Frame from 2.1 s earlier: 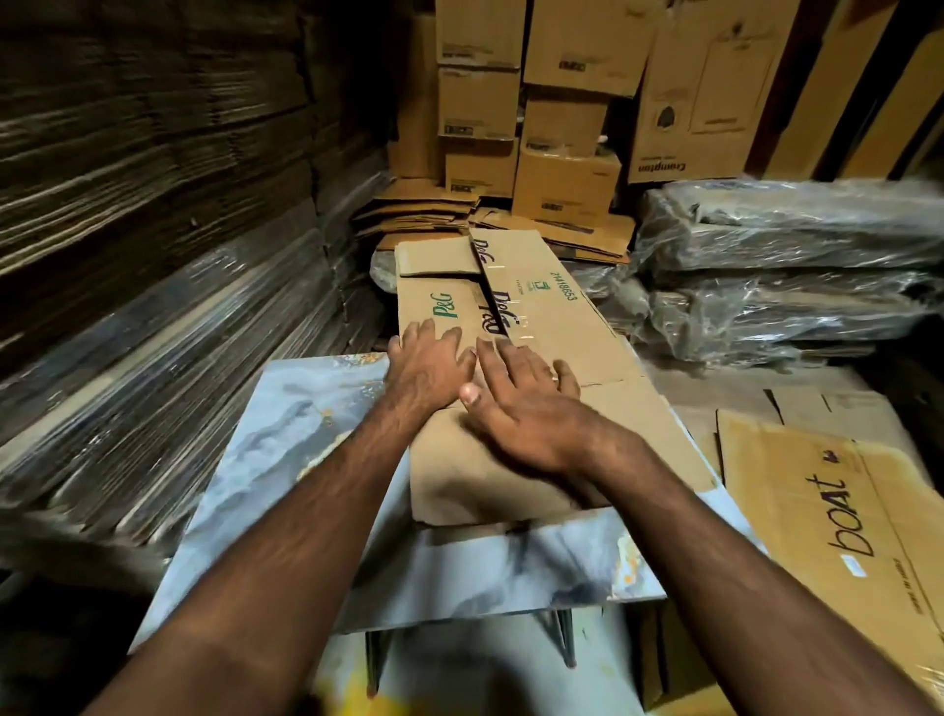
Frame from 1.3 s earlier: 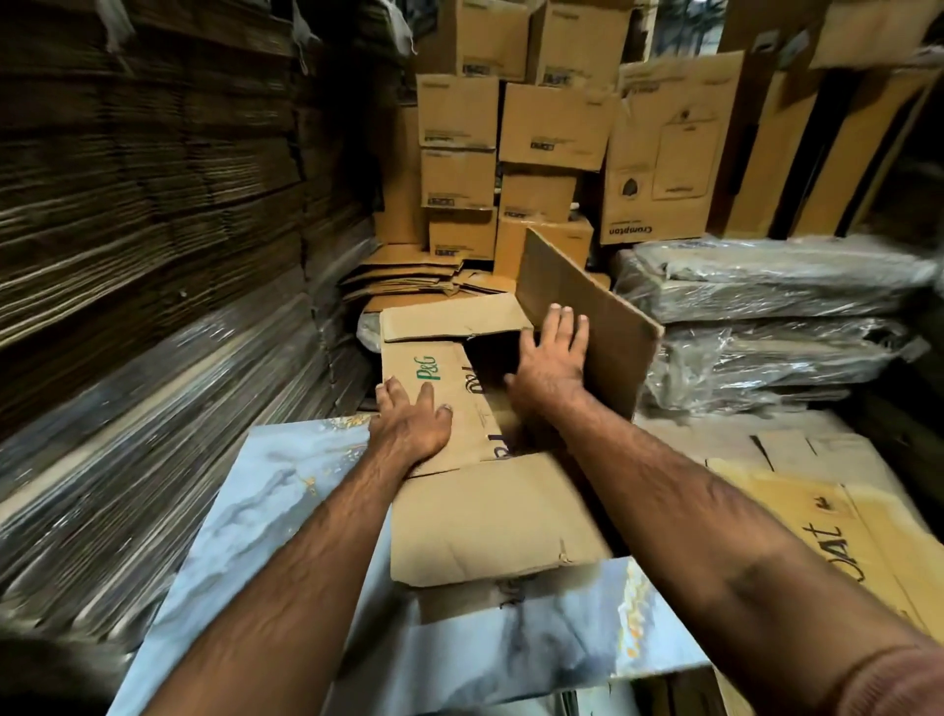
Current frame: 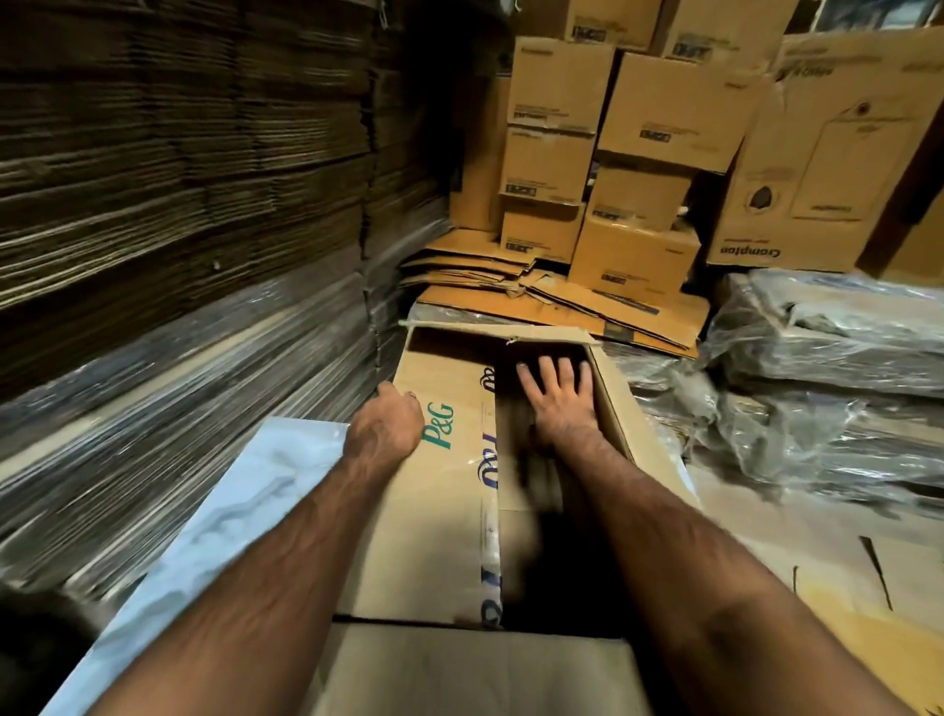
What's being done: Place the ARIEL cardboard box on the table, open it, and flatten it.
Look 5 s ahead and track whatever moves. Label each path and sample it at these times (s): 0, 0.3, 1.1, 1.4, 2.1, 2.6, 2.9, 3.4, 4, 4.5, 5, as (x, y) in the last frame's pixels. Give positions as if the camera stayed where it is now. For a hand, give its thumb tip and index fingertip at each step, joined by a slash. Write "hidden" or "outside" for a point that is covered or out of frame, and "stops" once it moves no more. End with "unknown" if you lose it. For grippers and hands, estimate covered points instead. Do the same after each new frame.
brown ARIEL cardboard box: (501, 502) (510, 480) (521, 498) (519, 521) (488, 526) (501, 540) (498, 487) (502, 452) (552, 487) (594, 554) (554, 544)
left hand: (404, 390)/(388, 400) (407, 391)/(391, 402) (489, 414)/(480, 399) (570, 510)/(545, 492) (382, 506)/(343, 505) (400, 511)/(375, 505) (364, 475)/(361, 465) (333, 430)/(336, 407) (371, 463)/(377, 423) (459, 448)/(439, 410) (428, 371)/(426, 330)
right hand: (534, 420)/(524, 360) (545, 382)/(545, 319) (563, 446)/(574, 409) (593, 503)/(593, 464) (617, 465)/(644, 430) (628, 517)/(649, 506) (640, 475)/(661, 465) (656, 452)/(673, 440) (410, 572)/(441, 559) (377, 697)/(383, 669) outside

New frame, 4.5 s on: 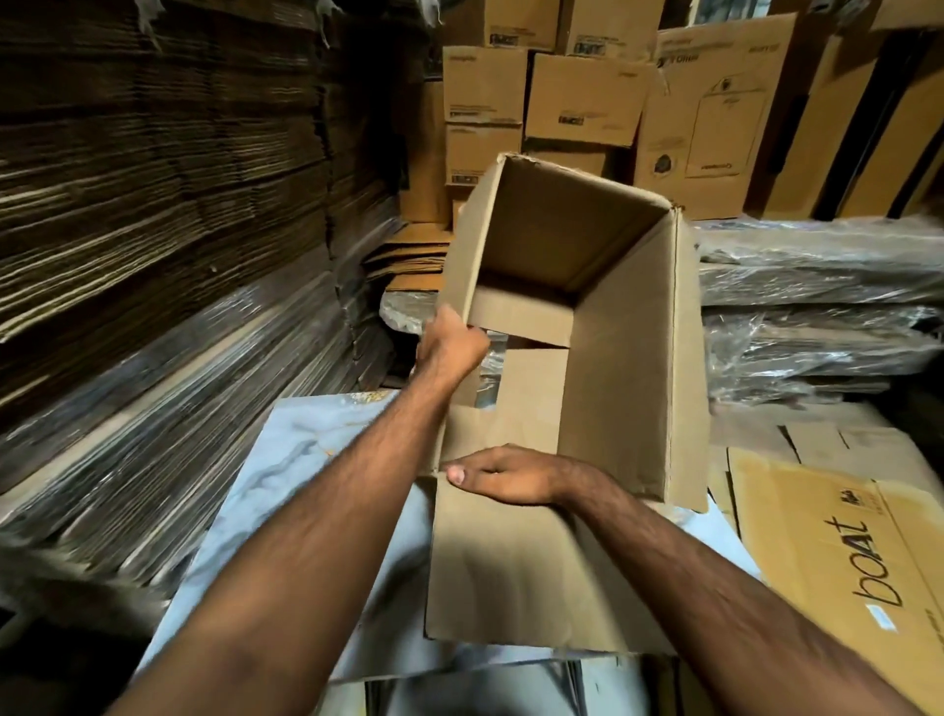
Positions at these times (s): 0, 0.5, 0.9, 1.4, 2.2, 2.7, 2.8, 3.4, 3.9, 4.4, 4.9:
brown ARIEL cardboard box: (568, 376) (542, 381) (517, 378) (565, 341) (589, 303) (615, 240) (601, 221) (531, 329) (518, 399) (545, 412) (544, 448)
left hand: (472, 334)/(451, 317) (442, 287)/(434, 264) (397, 296)/(378, 272) (364, 223)/(362, 199) (434, 206)/(406, 168) (420, 151)/(404, 102) (393, 139)/(396, 105) (339, 232)/(295, 242) (366, 335)/(331, 366) (391, 458)/(362, 454) (358, 489)/(357, 508)
right hand: (451, 475)/(446, 480) (439, 537)/(428, 526) (481, 501)/(482, 436) (483, 455)/(501, 449) (473, 330)/(478, 265) unknown

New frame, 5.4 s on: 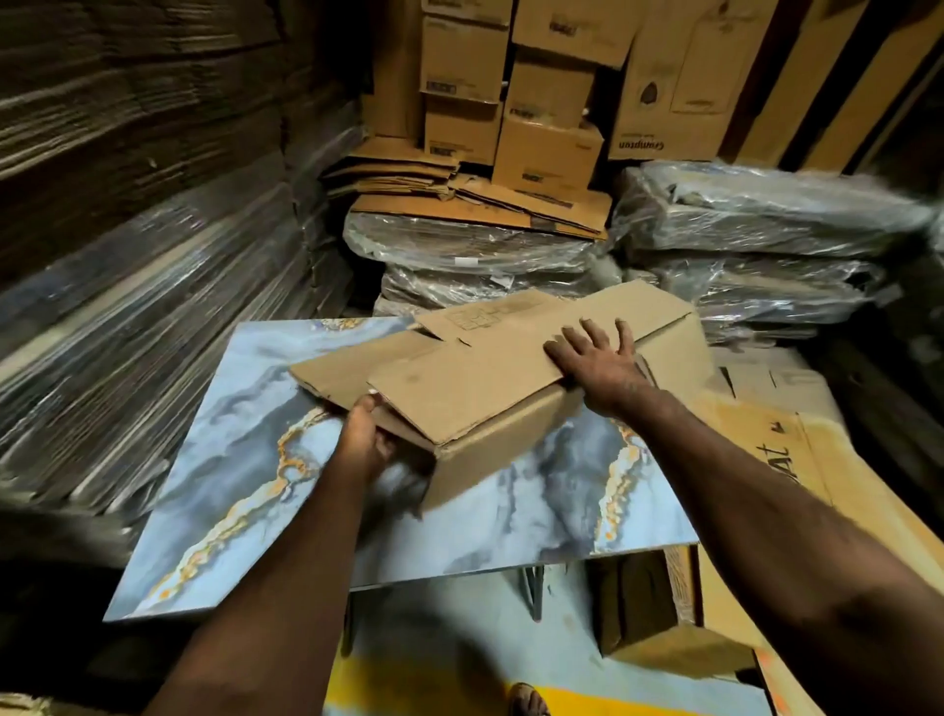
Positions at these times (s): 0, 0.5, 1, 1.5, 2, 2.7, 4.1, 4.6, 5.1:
brown ARIEL cardboard box: (501, 376) (406, 355) (390, 358) (416, 367) (393, 390) (615, 362) (913, 493) (913, 517) (873, 513)
left hand: (381, 395)/(398, 400) (410, 385)/(416, 384) (410, 390)/(415, 389) (370, 387)/(374, 383) (319, 453)/(323, 448) (483, 451)/(478, 429) (818, 557)/(799, 550) (780, 587)/(782, 576) (741, 593)/(711, 595)
right hand: (595, 382)/(552, 336) (454, 350)/(425, 332) (512, 419)/(514, 377) (485, 421)/(506, 432) (539, 442)/(538, 435) (708, 427)/(703, 415) (891, 584)/(885, 586) (914, 624)/(901, 623) (855, 642)/(849, 632)

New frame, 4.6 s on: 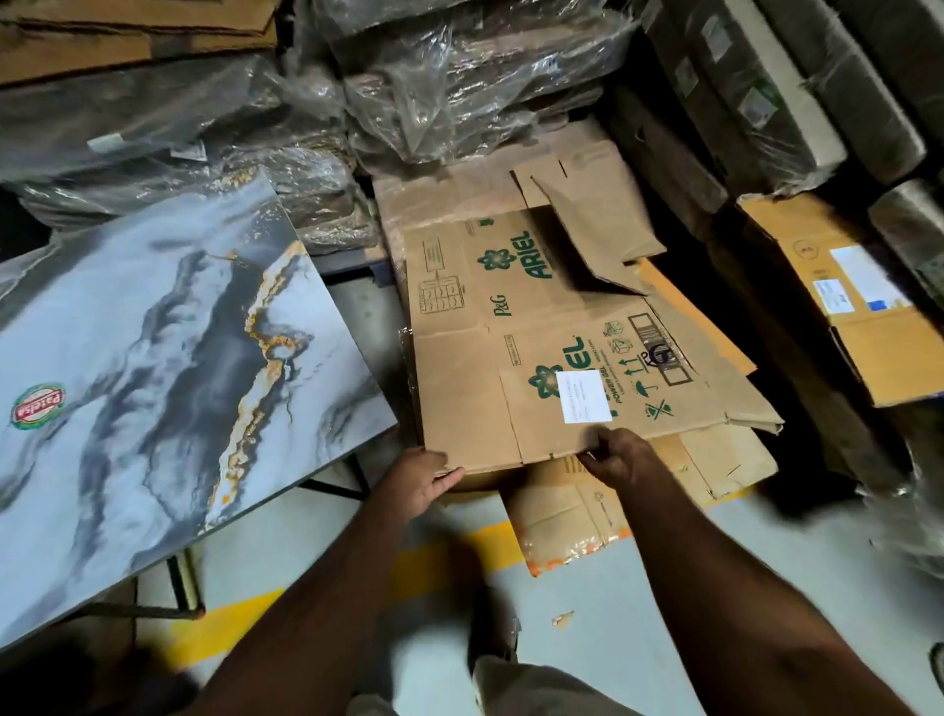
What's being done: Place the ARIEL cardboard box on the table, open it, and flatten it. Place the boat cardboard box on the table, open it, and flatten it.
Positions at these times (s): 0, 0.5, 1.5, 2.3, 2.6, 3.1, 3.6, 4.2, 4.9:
brown ARIEL cardboard box: (553, 340) (533, 342) (527, 340) (265, 467) stops
left hand: (448, 462)/(446, 450) (436, 470)/(424, 474) (517, 397)/(508, 376) (229, 443)/(206, 394) outside unknown
right hand: (589, 435)/(588, 433) (544, 472)/(538, 465) (548, 351)/(577, 311) (298, 440)/(283, 368) outside unknown

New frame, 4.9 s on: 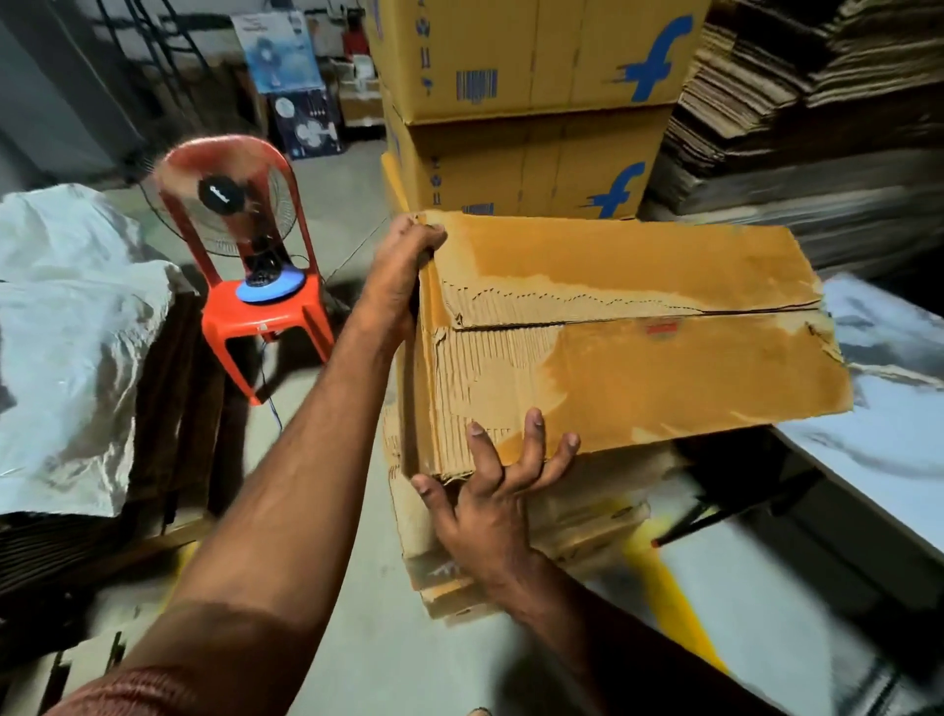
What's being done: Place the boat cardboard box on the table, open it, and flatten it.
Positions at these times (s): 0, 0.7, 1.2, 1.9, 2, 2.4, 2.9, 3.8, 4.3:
orange-brown boAt cardboard box with torn surface: (619, 347) outside outside outside outside outside outside outside outside
left hand: (443, 237)/(442, 233) (770, 176)/(777, 173) outside outside outside outside outside outside outside
right hand: (413, 463)/(470, 424) (815, 416)/(898, 372) outside outside outside outside outside outside outside

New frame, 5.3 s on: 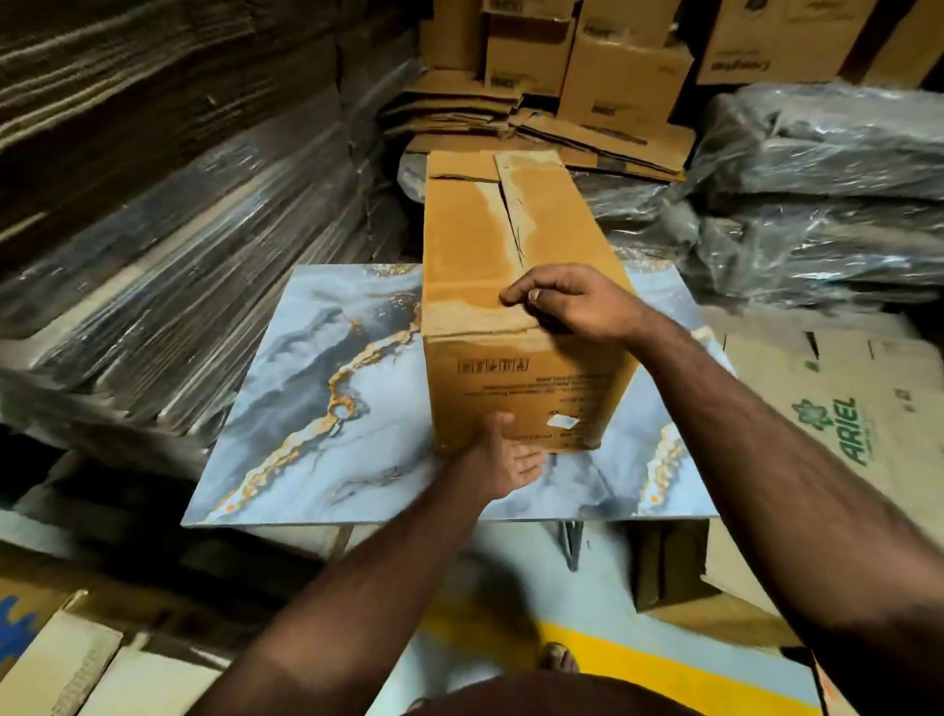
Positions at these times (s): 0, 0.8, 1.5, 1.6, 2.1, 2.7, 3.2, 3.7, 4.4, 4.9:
orange-brown boAt cardboard box with torn surface: (519, 303) (520, 302) (526, 299) (525, 295) (528, 301) (524, 311) (520, 315) (527, 304) (531, 311) (542, 296)
left hand: (522, 416)/(543, 435) (541, 277)/(455, 268) (516, 223)/(465, 249) (508, 220)/(462, 245) (498, 213)/(461, 244) (491, 299)/(460, 270) (468, 296)/(466, 283) (462, 298)/(447, 271) (482, 244)/(448, 237) (483, 219)/(430, 208)
right hand: (536, 301)/(511, 309) (565, 238)/(547, 218) (527, 274)/(523, 270) (496, 298)/(504, 281) (507, 290)/(525, 259) (523, 406)/(520, 366) (473, 358)/(499, 315) (467, 220)/(465, 249) (589, 277)/(591, 228) (522, 254)/(527, 211)

